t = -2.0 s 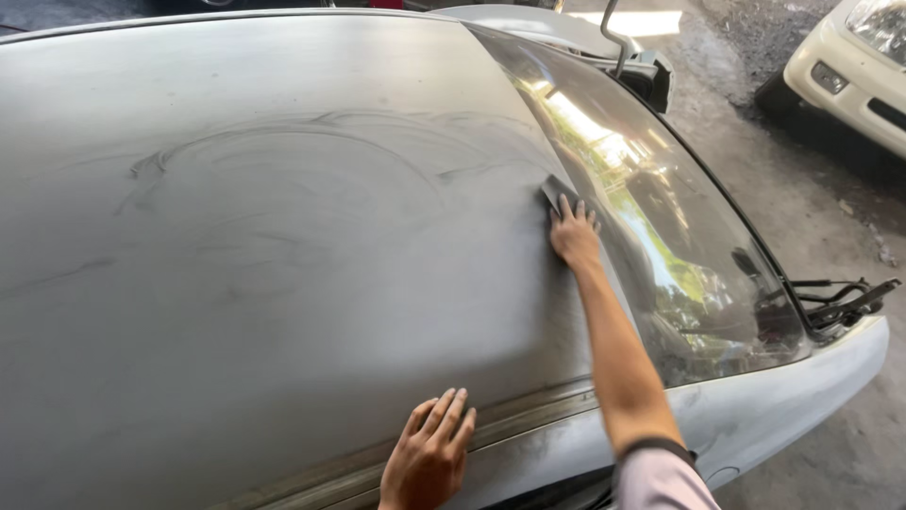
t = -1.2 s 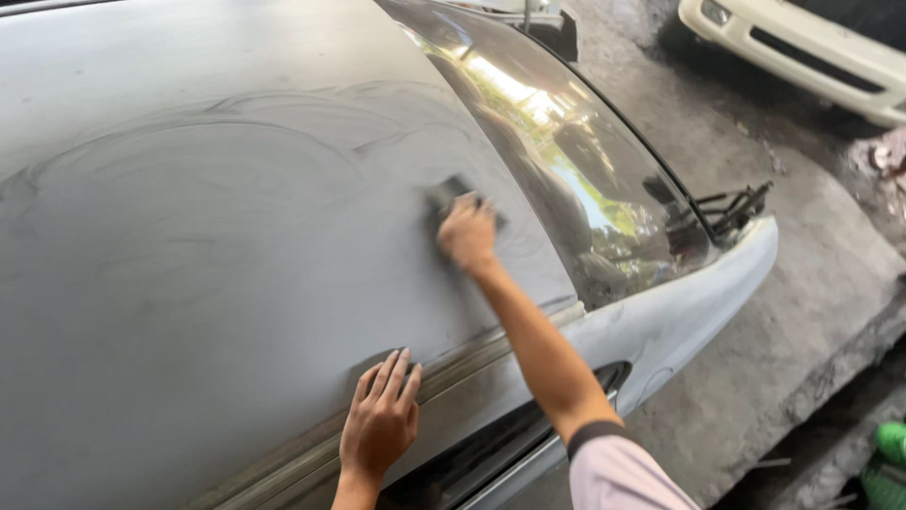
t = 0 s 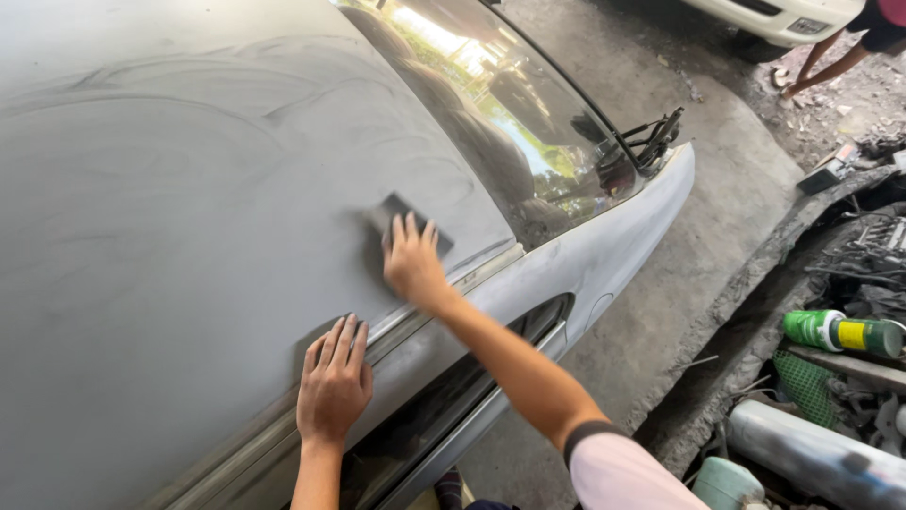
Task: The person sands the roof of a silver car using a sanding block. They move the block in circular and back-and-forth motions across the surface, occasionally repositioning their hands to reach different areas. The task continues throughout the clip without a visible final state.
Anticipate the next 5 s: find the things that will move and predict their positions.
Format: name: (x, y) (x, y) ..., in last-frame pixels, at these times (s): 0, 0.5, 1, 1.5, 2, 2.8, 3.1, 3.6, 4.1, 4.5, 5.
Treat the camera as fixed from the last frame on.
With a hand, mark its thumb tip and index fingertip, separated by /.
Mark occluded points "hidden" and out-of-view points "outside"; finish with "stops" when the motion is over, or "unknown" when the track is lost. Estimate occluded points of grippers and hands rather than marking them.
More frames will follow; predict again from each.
dark rectangular sanding block: (412, 231) (447, 206) (447, 178) (454, 171) (423, 174) (401, 145) (355, 178) (327, 155) (330, 127) (320, 153) (322, 143)
left hand: (359, 358)/(361, 324) (357, 359)/(359, 326) (354, 358)/(357, 328) (354, 360)/(357, 328) (353, 363)/(357, 329) (344, 368)/(350, 339) (362, 354)/(357, 344) (361, 347)/(362, 339) (357, 348)/(359, 336) (359, 349)/(360, 338) (360, 361)/(355, 336)
right hand: (397, 239)/(415, 219) (419, 206)/(435, 193) (420, 172)/(439, 161) (438, 171)/(455, 164) (397, 169)/(416, 157) (382, 155)/(392, 150) (331, 180)/(338, 167) (302, 169)/(312, 155) (305, 133)/(320, 130) (295, 173)/(309, 173) (311, 157)/(313, 147)

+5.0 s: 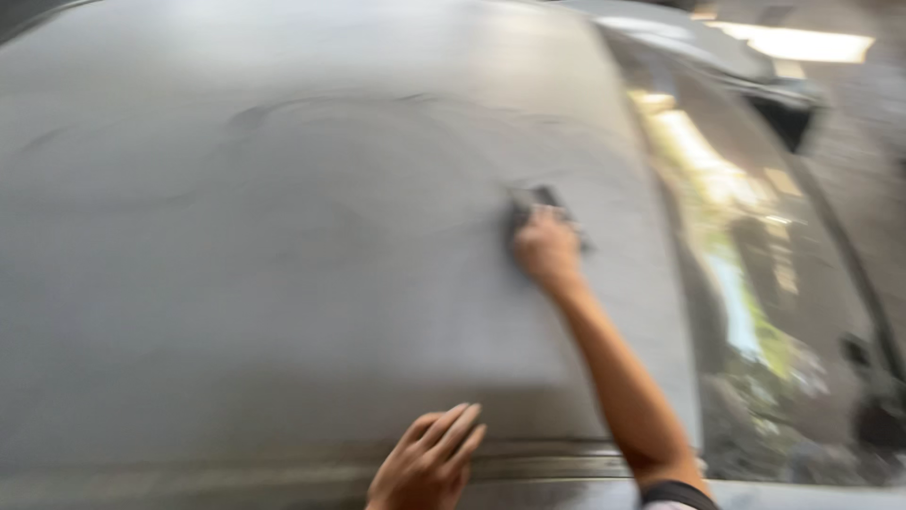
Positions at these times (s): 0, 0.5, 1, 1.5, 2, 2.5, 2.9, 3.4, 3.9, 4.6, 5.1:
dark rectangular sanding block: (552, 221) (562, 207) (570, 195) (613, 195) (543, 353) (542, 358) (640, 351) (653, 307) (626, 353) (441, 355) (470, 339)
left hand: (465, 453)/(477, 425) (467, 459)/(477, 430) (466, 458)/(476, 436) (466, 457)/(477, 431) (472, 448)/(479, 418) (473, 438)/(474, 412) (472, 434)/(482, 404) (467, 437)/(479, 407) (474, 430)/(481, 410) (371, 435)/(388, 402) (369, 428)/(380, 395)
right hand: (535, 228)/(541, 220) (547, 199)/(558, 196) (549, 198)/(556, 202) (587, 182)/(601, 176) (509, 369)/(538, 345) (519, 364)/(538, 333) (601, 337)/(621, 315) (626, 283)/(654, 274) (589, 336)/(616, 313) (420, 369)/(430, 327) (461, 363)/(450, 316)

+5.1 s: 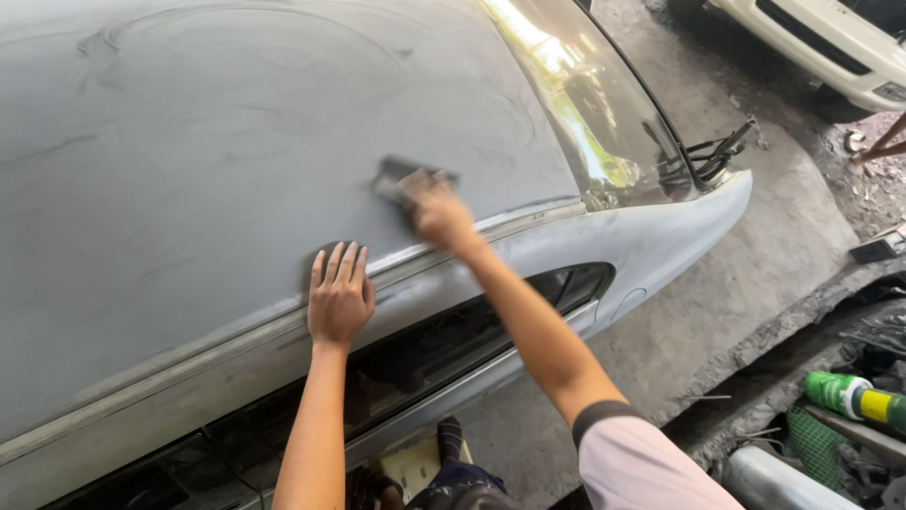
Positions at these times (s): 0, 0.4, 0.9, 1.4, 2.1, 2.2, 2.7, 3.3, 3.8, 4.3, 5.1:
dark rectangular sanding block: (415, 183) (394, 224) (409, 185) (457, 170) (414, 231) (407, 199) (404, 199) (393, 205) (323, 273) (265, 226) (414, 212)
left hand: (365, 275)/(363, 250) (362, 275)/(358, 238) (355, 275)/(356, 234) (354, 278)/(354, 236) (363, 278)/(370, 238) (363, 278)/(369, 239) (366, 275)/(370, 238) (373, 280)/(387, 245) (328, 292)/(336, 251) (311, 256)/(311, 213) (436, 249)/(446, 215)
right hand: (414, 203)/(393, 171) (396, 255)/(387, 221) (421, 209)/(398, 181) (457, 196)/(434, 171) (428, 265)/(413, 232) (424, 225)/(406, 196) (420, 222)/(400, 195) (395, 240)/(375, 206) (454, 217)/(451, 197) (475, 234)/(471, 211) (482, 239)/(478, 215)

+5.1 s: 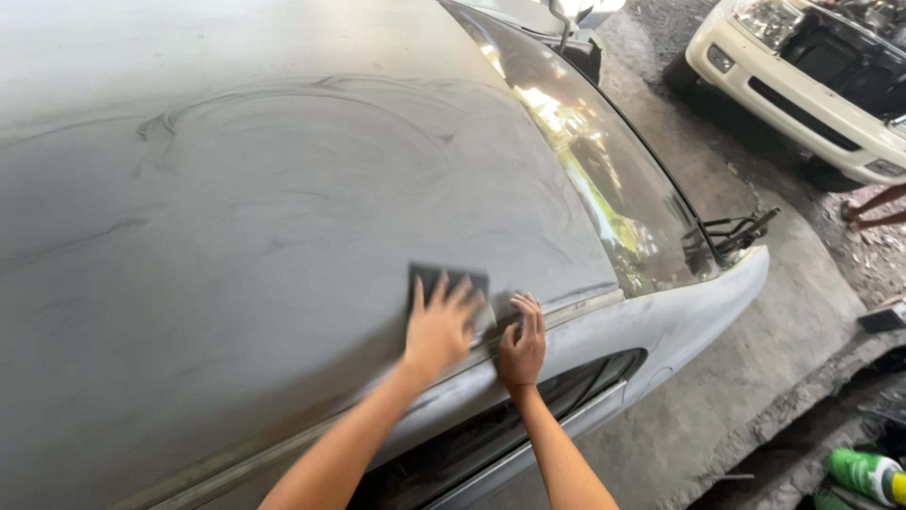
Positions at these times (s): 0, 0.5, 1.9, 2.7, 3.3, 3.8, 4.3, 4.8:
dark rectangular sanding block: (447, 293) (448, 276) (269, 231) (448, 231) (449, 197) (391, 228) (233, 206) (230, 169)
left hand: (469, 332)/(480, 297) (469, 306)/(473, 270) (318, 246)/(308, 209) (471, 264)/(477, 230) (471, 221)/(478, 197) (413, 262)/(416, 228) (278, 230)/(270, 199) (278, 183)/(263, 152)
right hand: (517, 325)/(514, 300) (516, 326)/(512, 301) (505, 328)/(493, 301) (498, 328)/(485, 304) (505, 333)/(488, 304) (504, 334)/(488, 307) stops

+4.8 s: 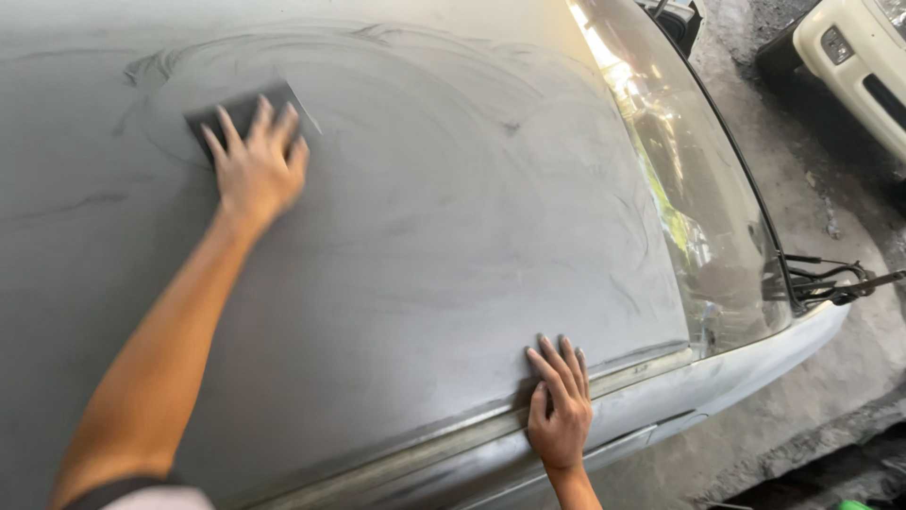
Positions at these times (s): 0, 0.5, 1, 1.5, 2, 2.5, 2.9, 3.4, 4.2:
dark rectangular sanding block: (249, 125) (233, 85) (342, 147) (404, 175) (378, 213) (291, 201) (248, 91) (287, 69) (255, 179)
left hand: (305, 148)/(291, 107) (296, 85)/(274, 56) (398, 168)/(387, 143) (427, 209)/(435, 171) (410, 249)/(414, 210) (327, 243)/(333, 199) (305, 108)/(296, 75) (343, 85)/(330, 53) (313, 207)/(310, 167)
right hand: (546, 383)/(531, 349) (527, 368)/(531, 345) (478, 252)/(488, 209) (461, 244)/(466, 202) (460, 244)/(465, 204) (463, 245)/(467, 206) (468, 247)/(470, 208) (476, 247)/(479, 208) (478, 246)/(483, 205)

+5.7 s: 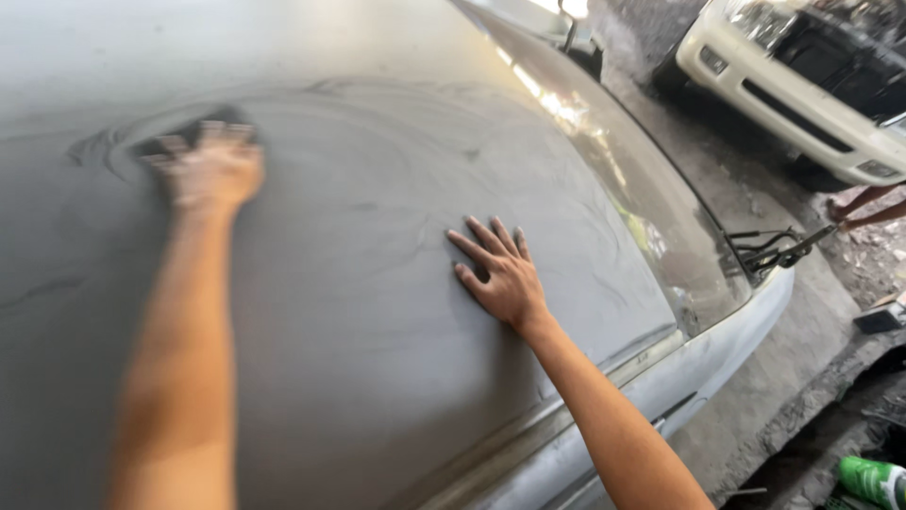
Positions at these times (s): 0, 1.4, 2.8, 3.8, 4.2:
dark rectangular sanding block: (198, 144) (266, 228) (379, 167) (288, 224) hidden
left hand: (260, 152)/(246, 127) (323, 260)/(328, 216) (408, 194)/(410, 163) (338, 261)/(347, 219) (227, 234)/(208, 211)

